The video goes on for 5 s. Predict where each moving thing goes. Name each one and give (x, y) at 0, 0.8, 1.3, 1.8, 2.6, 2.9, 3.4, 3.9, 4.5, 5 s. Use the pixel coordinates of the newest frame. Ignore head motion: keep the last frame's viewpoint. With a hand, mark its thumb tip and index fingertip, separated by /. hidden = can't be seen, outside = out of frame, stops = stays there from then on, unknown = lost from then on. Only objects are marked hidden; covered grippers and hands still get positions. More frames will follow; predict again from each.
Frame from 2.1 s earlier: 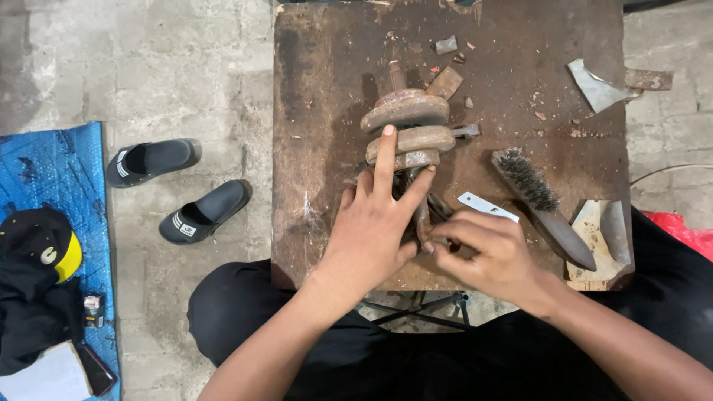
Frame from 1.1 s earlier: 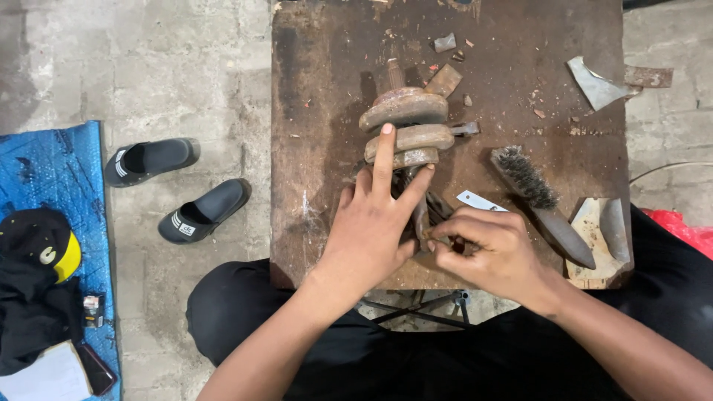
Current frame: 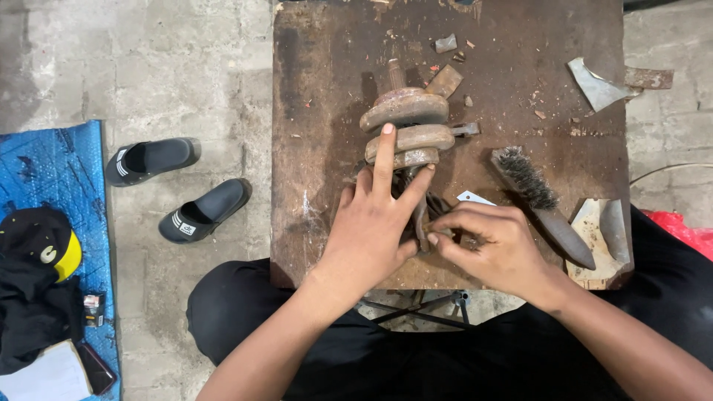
small folded piece of brown sandpaper: (439, 232) (439, 231) (443, 227) (447, 242) (445, 240) (444, 243) (446, 245) (451, 242) (458, 239) (444, 240)
left hand: (408, 249)/(427, 169) (408, 249)/(427, 169) (408, 249)/(427, 170) (364, 225)/(425, 168) (401, 243)/(425, 172) (405, 243)/(426, 172) (404, 241)/(427, 171) (404, 244)/(426, 171) stops
right hand: (432, 237)/(432, 231) (431, 236)/(430, 231) (439, 235)/(434, 228) (442, 255)/(441, 250) (445, 246)/(439, 242) (441, 250)/(438, 247) (442, 251)/(439, 243) (450, 248)/(446, 238) (456, 247)/(458, 242) (445, 248)/(443, 239)

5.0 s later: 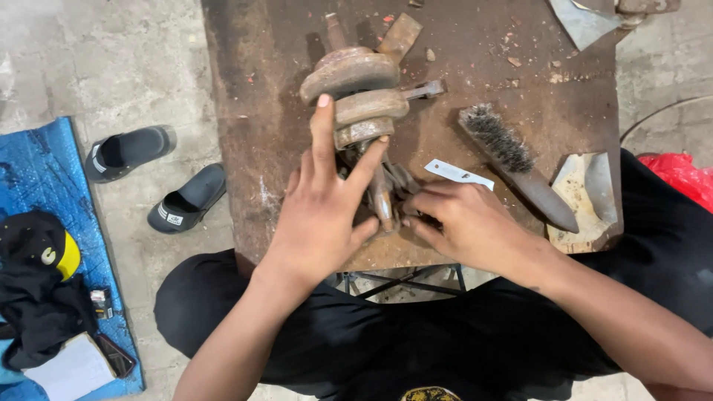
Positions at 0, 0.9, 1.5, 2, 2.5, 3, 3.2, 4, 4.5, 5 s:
small folded piece of brown sandpaper: (411, 216) (399, 205) (398, 219) (396, 216) (404, 213) (402, 217) (404, 220) (409, 204) (408, 206) (405, 215)
right hand: (413, 224)/(410, 216) (399, 210)/(393, 205) (394, 219)/(394, 221) (392, 218)/(390, 216) (406, 210)/(398, 205) (402, 219)/(396, 217) (406, 220)/(399, 218) (411, 208)/(403, 201) (408, 210)/(401, 203) (409, 218)/(400, 213)

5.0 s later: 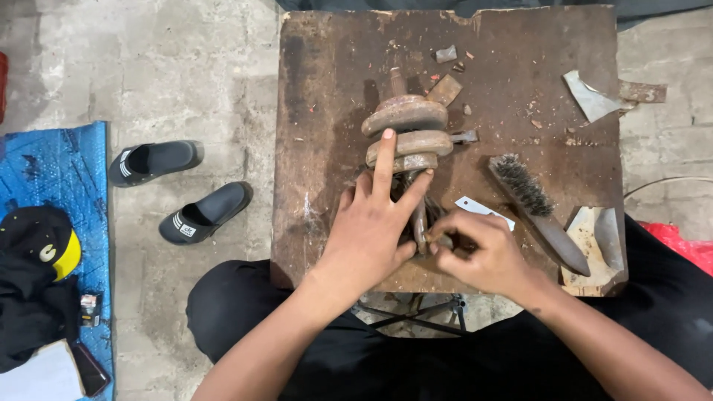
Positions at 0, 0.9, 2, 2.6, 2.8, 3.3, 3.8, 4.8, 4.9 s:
right hand: (443, 243)/(435, 238) (447, 244)/(438, 238) (436, 245)/(429, 240) (435, 253)/(426, 246) (438, 246)/(427, 240) (428, 245)/(423, 243) stops

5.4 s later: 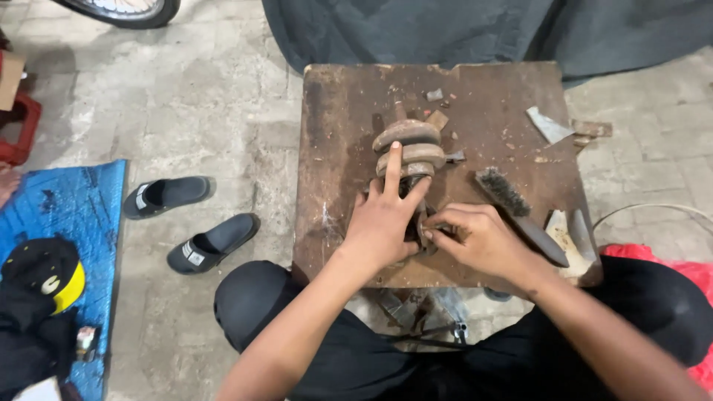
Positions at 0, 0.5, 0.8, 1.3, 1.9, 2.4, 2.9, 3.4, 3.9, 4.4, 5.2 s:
left hand: (412, 245)/(425, 180) (421, 257)/(422, 183) (422, 255)/(421, 184) (419, 253)/(422, 183) (416, 259)/(421, 181) (420, 258)/(415, 176) (422, 257)/(408, 181) stops
right hand: (429, 231)/(423, 227) (433, 237)/(428, 231) (437, 234)/(433, 232) (428, 242)/(431, 245) (428, 229)/(427, 232) (431, 234)/(434, 236) (428, 240)/(427, 235) (431, 231)/(429, 232) (428, 241)/(430, 241) (426, 242)/(430, 246) (432, 235)/(432, 237)

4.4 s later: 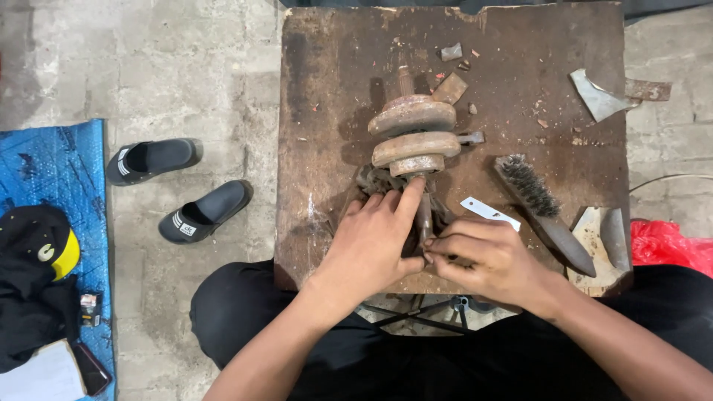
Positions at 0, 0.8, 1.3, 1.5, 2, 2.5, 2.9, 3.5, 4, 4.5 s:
small folded piece of brown sandpaper: (436, 250) (440, 239) (440, 232) (437, 245) (439, 245) (440, 237) (437, 249) (437, 246) (437, 240) (439, 234)
right hand: (432, 254)/(435, 259) (439, 246)/(439, 250) (443, 242)/(450, 242) (438, 250)/(443, 252) (435, 251)/(445, 253) (441, 245)/(450, 250) (435, 254)/(446, 260) (435, 253)/(443, 256) (432, 248)/(441, 251) (437, 239)/(442, 243)

